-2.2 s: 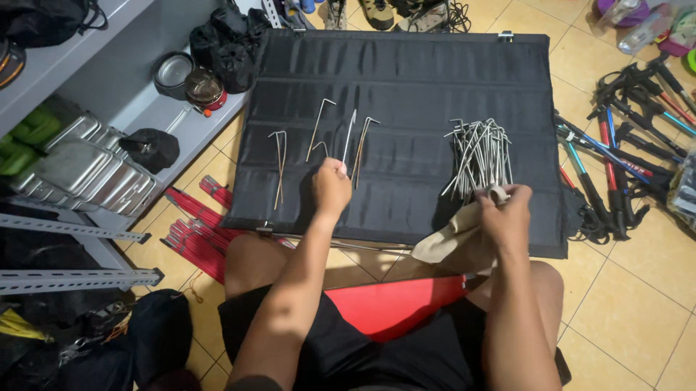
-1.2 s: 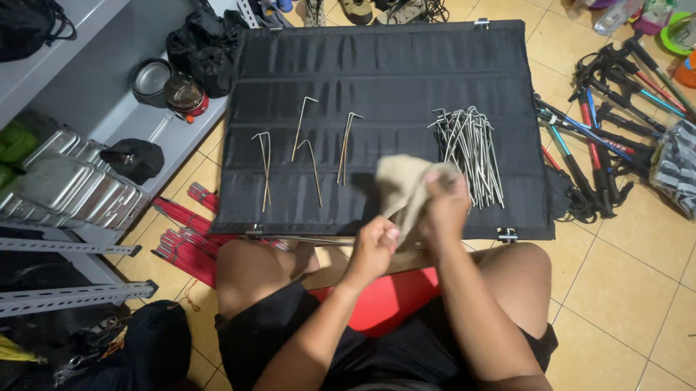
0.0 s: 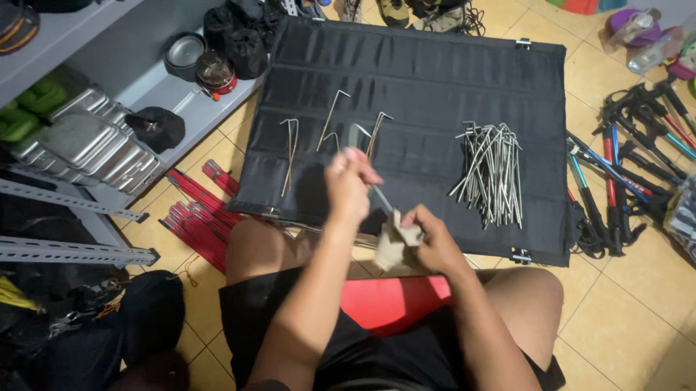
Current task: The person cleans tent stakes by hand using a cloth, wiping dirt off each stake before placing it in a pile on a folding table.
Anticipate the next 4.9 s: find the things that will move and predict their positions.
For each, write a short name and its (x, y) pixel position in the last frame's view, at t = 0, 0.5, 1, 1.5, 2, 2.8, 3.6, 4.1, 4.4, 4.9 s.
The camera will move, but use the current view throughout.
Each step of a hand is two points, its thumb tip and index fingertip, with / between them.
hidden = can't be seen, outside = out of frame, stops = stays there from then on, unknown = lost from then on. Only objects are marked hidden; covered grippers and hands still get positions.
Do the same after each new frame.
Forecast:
beige cloth: (396, 241) (403, 196) (412, 212) (401, 236) (399, 254) (444, 246) (415, 220) (427, 203) (409, 206) (418, 211)
metal tent stake with round hook: (372, 182) (378, 184) (385, 185) (392, 186) (392, 182) (516, 188) stops
metal tent stake with bent end: (289, 153) (289, 153) (289, 153) (289, 153) (289, 153) (290, 144) (314, 154) (387, 172) (438, 186) (396, 171)
left hand: (349, 150)/(365, 157) (394, 204)/(403, 216) (394, 211)/(401, 225) (375, 187)/(383, 195) (396, 156)/(399, 157) (320, 168)/(318, 164) (308, 174)/(308, 172) (406, 227)/(412, 231) (401, 217)/(410, 227) (392, 207)/(393, 204)
right hand: (413, 243)/(406, 226) (409, 211)/(408, 198) (411, 210)/(412, 194) (402, 209)/(413, 198) (396, 235)/(391, 220) (455, 213)/(453, 215) (435, 191)/(437, 190) (460, 174)/(469, 180) (420, 206)/(430, 200) (429, 194)/(447, 189)

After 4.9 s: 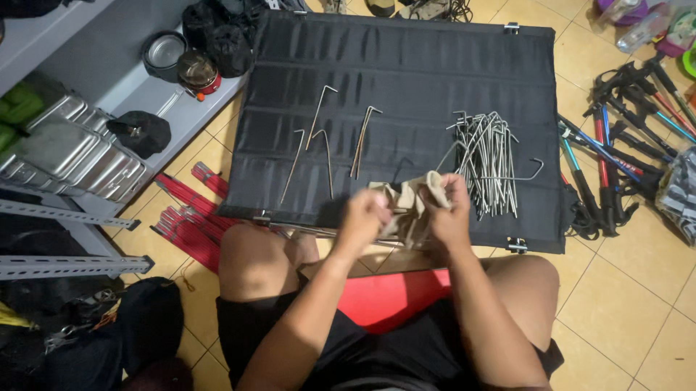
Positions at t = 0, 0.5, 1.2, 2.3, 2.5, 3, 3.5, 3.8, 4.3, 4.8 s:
beige cloth: (411, 206) (389, 246) (406, 235) (443, 230) (441, 234) (404, 244) (406, 213) (395, 208) (396, 207) (418, 212)
metal tent stake with bent end: (387, 168) (341, 155) (400, 206) hidden hidden hidden hidden hidden hidden hidden
metal tent stake with bent end: (293, 167) (293, 167) (293, 167) (293, 167) (293, 167) (280, 164) (451, 190) (435, 188) (437, 184) (431, 195)
left hand: (384, 203)/(386, 201) (335, 145)/(344, 146) (388, 209)/(396, 222) (342, 178)/(341, 176) (331, 188)/(327, 187) (289, 179)/(287, 177) (393, 225)/(396, 226) (389, 222)/(398, 230) (389, 224)/(397, 232) (395, 225)/(399, 231)
right hand: (421, 188)/(440, 182) (397, 257)/(395, 238) (413, 189)/(419, 191) (462, 191)/(467, 180) (459, 198)/(471, 186) (419, 186)/(426, 193) (412, 196)/(429, 195) (396, 205)/(415, 201) (400, 206)/(418, 202) (432, 187)/(448, 189)

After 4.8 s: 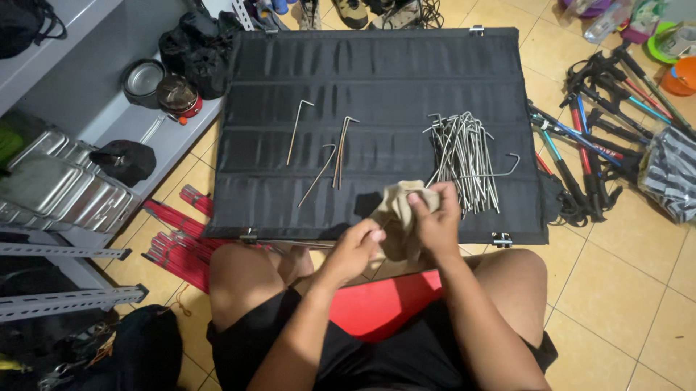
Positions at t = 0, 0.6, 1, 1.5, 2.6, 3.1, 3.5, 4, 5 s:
beige cloth: (400, 217) (400, 225) (399, 227) (390, 221) (386, 220) (369, 232) (382, 263) (414, 268) (398, 223)
metal tent stake with bent end: (389, 204) (378, 221) (384, 210) hidden (399, 192) (353, 202) (289, 166) (430, 157) hidden
left hand: (379, 232)/(383, 237) (371, 221)/(378, 230) (375, 218)/(378, 232) (381, 233)/(384, 252) (378, 228)/(386, 243) (359, 206)/(367, 202) (275, 152)/(289, 149) (427, 157)/(426, 151) (292, 162)/(289, 158)
right hand: (411, 192)/(427, 191) (411, 195)/(420, 194) (403, 190)/(414, 187) (392, 206)/(405, 197) (389, 207)/(396, 202) (361, 235)/(362, 226) (378, 259)/(379, 253) (405, 265)/(403, 259) (428, 187)/(422, 187)

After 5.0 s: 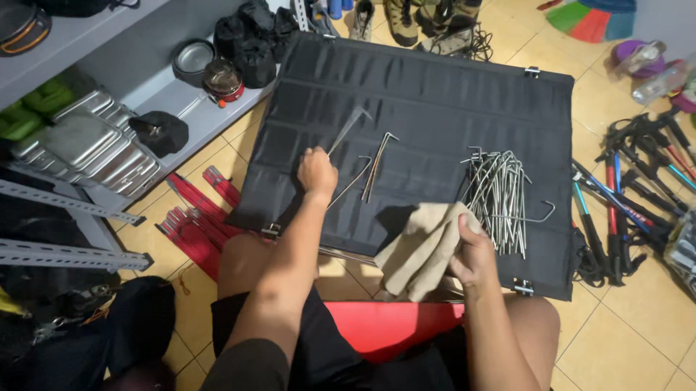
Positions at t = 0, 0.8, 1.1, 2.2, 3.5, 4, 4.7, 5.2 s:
beige cloth: (422, 248) (418, 238) (431, 231) (408, 249) (424, 277) (458, 279) (436, 266) (420, 251)
metal tent stake with L-shaped end: (344, 133) (440, 210) hidden hidden (428, 201) (465, 184) hidden hidden
rusty metal tent stake: (377, 166) (377, 166) (377, 166) (377, 166) (377, 166) (377, 166) (371, 166) (452, 215)
left hand: (325, 164)/(323, 160) (400, 248)/(409, 256) (408, 260)/(414, 268) (386, 231)/(390, 237) (433, 201)/(435, 196) (462, 190)/(461, 174) (357, 193)/(358, 189) (404, 248)/(408, 250)
right hand: (460, 217)/(453, 216) (414, 233)/(426, 230) (441, 215)/(454, 205) (409, 240)/(420, 223) (416, 268)/(417, 254) (446, 274)/(450, 262) (436, 234)/(440, 231) (422, 225)/(431, 228)

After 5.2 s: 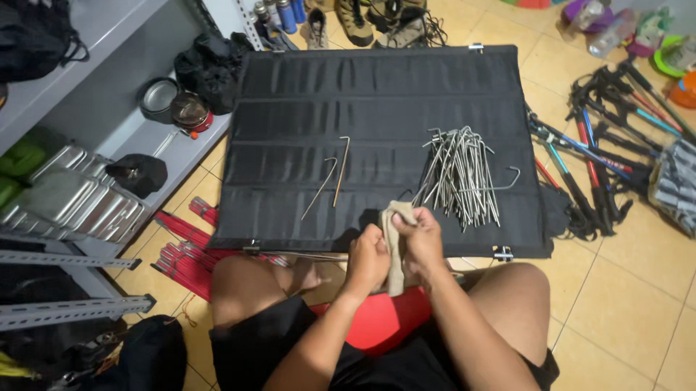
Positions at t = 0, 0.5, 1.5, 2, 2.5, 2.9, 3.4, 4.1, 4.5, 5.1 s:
beige cloth: (396, 239) (396, 227) (404, 214) (397, 236) (382, 249) (403, 230) (390, 263) (447, 236) (420, 229) (410, 223)
rusty metal tent stake: (415, 199) (414, 195) (398, 236) (389, 208) (384, 207) (380, 206) (378, 221) (421, 150) (414, 169) (414, 169)
rusty metal tent stake: (341, 172) (341, 172) (341, 172) (341, 172) (341, 172) (341, 172) (341, 172) (341, 172) (335, 171) (399, 230)
left hand: (379, 239)/(384, 241) (384, 241)/(392, 245) (392, 244)/(397, 251) (396, 210)/(399, 200) (300, 147)/(302, 145) (384, 219)/(391, 215) (381, 230)/(379, 222) (428, 158)/(420, 146) (336, 201)/(332, 194) (391, 252)/(394, 261)
right hand: (393, 214)/(403, 215) (394, 222)/(406, 215) (416, 201)/(428, 193) (393, 232)/(409, 219) (383, 245)/(388, 230) (395, 217)/(409, 209) (395, 220)/(394, 206) (459, 198)/(467, 198) (435, 188)/(432, 187) (416, 194)/(429, 189)

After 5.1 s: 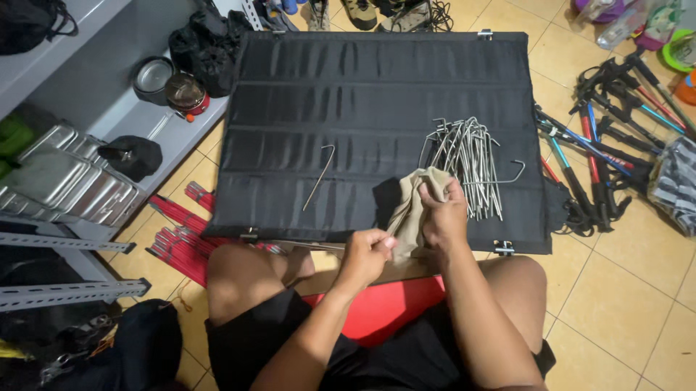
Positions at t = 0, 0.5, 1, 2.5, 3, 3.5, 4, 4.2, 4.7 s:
beige cloth: (413, 212) (410, 204) (427, 194) (396, 243) (381, 232) (399, 233) (410, 207) (402, 220) (415, 204)
rusty metal tent stake: (402, 219) (398, 221) (402, 189) (350, 195) (345, 190) (340, 185) (378, 202) (394, 210) hidden
left hand: (393, 241)/(396, 250) (393, 238)/(401, 245) (386, 226)/(398, 232) (301, 144)/(321, 146) (344, 153)/(361, 163) (339, 147)/(356, 158) (392, 216)/(401, 216) (386, 211)/(397, 212) (373, 219)/(376, 227)
right hand: (420, 182)/(433, 177) (413, 188)/(426, 183) (463, 170)/(434, 162) (390, 237)/(402, 224) (370, 218)/(382, 208) (406, 205)/(411, 190) (411, 194)/(427, 195) (417, 182)/(423, 180) (439, 178)/(457, 175)

